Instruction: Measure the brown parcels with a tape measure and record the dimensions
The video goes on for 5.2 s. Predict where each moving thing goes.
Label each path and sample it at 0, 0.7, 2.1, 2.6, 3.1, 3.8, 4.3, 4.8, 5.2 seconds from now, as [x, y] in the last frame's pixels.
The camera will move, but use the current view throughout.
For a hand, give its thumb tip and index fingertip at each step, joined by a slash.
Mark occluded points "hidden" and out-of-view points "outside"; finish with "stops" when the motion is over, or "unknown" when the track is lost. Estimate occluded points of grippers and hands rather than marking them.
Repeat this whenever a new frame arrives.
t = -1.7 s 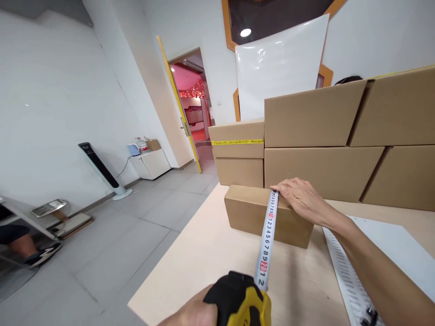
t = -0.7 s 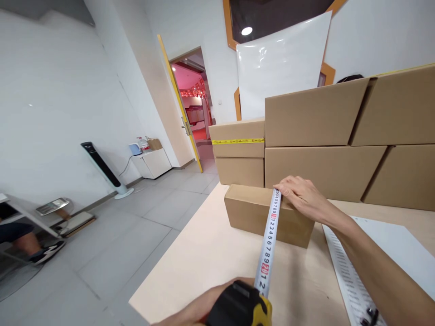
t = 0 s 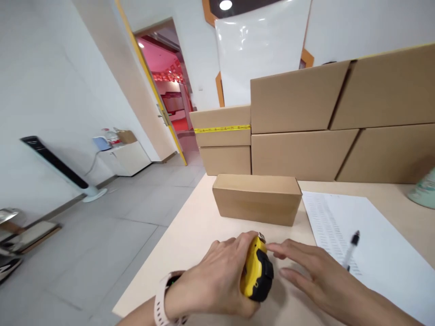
yellow and black tape measure: [257, 270] [254, 247] [246, 243] stops
black and clear pen: [351, 252] [356, 256] outside [434, 271] stops
left hand: [251, 305]/[261, 245] [252, 262]/[260, 231] outside/[388, 295] outside/[383, 298] outside/[383, 297] outside/[384, 298] outside/[384, 298] stops
right hand: [288, 258]/[271, 245] [359, 247]/[348, 250] [364, 250]/[380, 266] [361, 249]/[386, 271] [363, 254]/[384, 273] [364, 256]/[386, 273] [367, 256]/[388, 274] stops

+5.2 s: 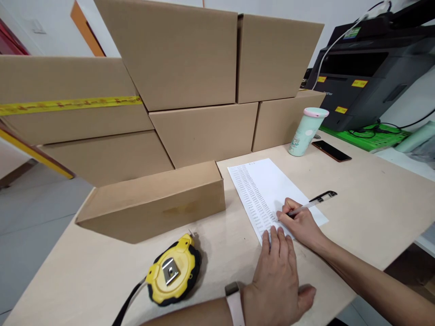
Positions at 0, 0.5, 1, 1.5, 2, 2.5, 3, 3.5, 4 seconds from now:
yellow and black tape measure: [173, 271] [173, 271] [173, 271] [173, 271] [173, 271] [173, 271] [173, 271] [179, 271] outside
small brown parcel with shipping label: [156, 201] [156, 201] [156, 201] [156, 201] [156, 201] [156, 201] [156, 201] [156, 201] [165, 216]
black and clear pen: [308, 205] [309, 205] [309, 204] [310, 204] [310, 205] [305, 220] [299, 229] stops
left hand: [319, 288]/[290, 237] [318, 287]/[290, 237] [318, 287]/[290, 237] [318, 287]/[290, 237] [318, 286]/[290, 237] [319, 289]/[291, 238] [278, 283]/[273, 261] [183, 301]/[176, 243] outside/[119, 296]
right hand: [278, 211]/[290, 218] [279, 211]/[290, 217] [279, 211]/[291, 217] [280, 211]/[292, 217] [280, 211]/[291, 217] [283, 201]/[278, 199] [299, 194]/[289, 182] [310, 194]/[305, 181] [194, 209]/[188, 186]

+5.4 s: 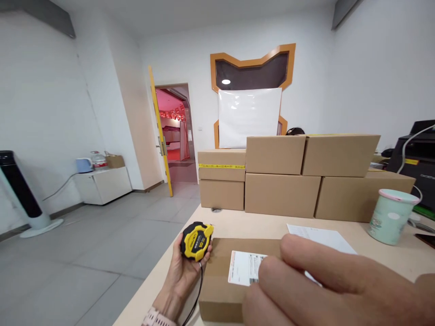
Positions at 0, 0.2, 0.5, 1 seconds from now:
yellow and black tape measure: [196, 242] [195, 238] [223, 240] [216, 243]
left hand: [188, 235]/[202, 229] [187, 233]/[205, 228] [215, 221]/[235, 228] [208, 226]/[224, 236]

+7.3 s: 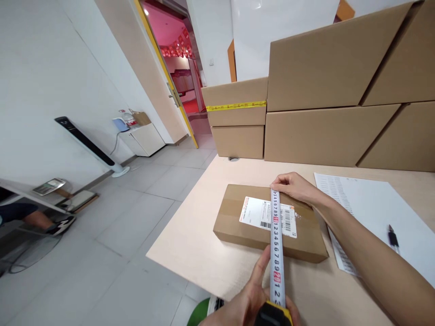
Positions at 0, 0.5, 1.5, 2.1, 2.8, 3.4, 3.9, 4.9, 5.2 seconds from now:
yellow and black tape measure: [274, 316] [274, 316] [258, 319] [185, 292] [194, 229] [234, 251] [235, 235] stops
small brown parcel with shipping label: [270, 221] [270, 221] [270, 221] [270, 221] [273, 184] [279, 176] stops
left hand: outside/[276, 243] outside/[277, 243] [253, 281]/[290, 264] [190, 244]/[201, 242] [207, 182]/[225, 181] [261, 209]/[271, 224] [260, 202]/[268, 213] unknown
right hand: [271, 186]/[273, 192] [271, 187]/[274, 192] [270, 185]/[274, 193] [330, 238]/[322, 224] [299, 190]/[308, 166] [314, 137]/[297, 139] [294, 156]/[280, 148] [294, 160]/[278, 158] [294, 160]/[279, 158]

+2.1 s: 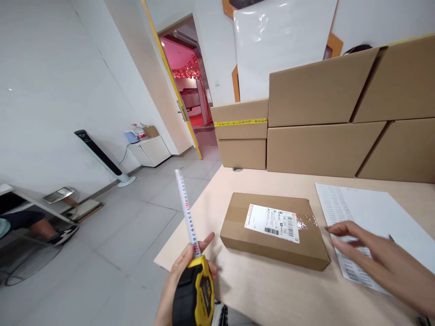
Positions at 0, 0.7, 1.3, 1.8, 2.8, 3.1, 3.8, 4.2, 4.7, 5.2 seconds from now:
yellow and black tape measure: [194, 293] [206, 229] [242, 247] [242, 235] [244, 234] [244, 234] [235, 259] [242, 241] [244, 228] [243, 222]
small brown parcel with shipping label: [273, 228] [276, 191] [280, 182] stops
black and clear pen: [392, 240] [392, 240] [392, 240] [392, 240] [392, 240] [392, 240] [392, 240] [392, 240] [424, 272] outside
left hand: [200, 246]/[209, 245] [218, 187]/[233, 187] [265, 210]/[274, 224] [264, 205]/[271, 216] unknown
right hand: [331, 242]/[323, 229] [300, 197]/[307, 175] [309, 149]/[296, 151] [294, 165]/[281, 159] [294, 169]/[280, 167] [294, 169]/[281, 168] [308, 191]/[309, 194] [374, 234]/[391, 250] [419, 252]/[401, 250] outside/[402, 230]

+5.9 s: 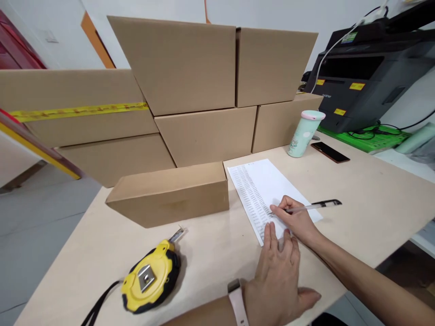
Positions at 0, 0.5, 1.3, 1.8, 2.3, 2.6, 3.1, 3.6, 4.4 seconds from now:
black and clear pen: [305, 207] [298, 209] [295, 206] [298, 204] stops
left hand: [331, 302]/[297, 238] [328, 299]/[297, 238] [327, 295]/[296, 238] [324, 292]/[296, 238] [325, 294]/[296, 237] stops

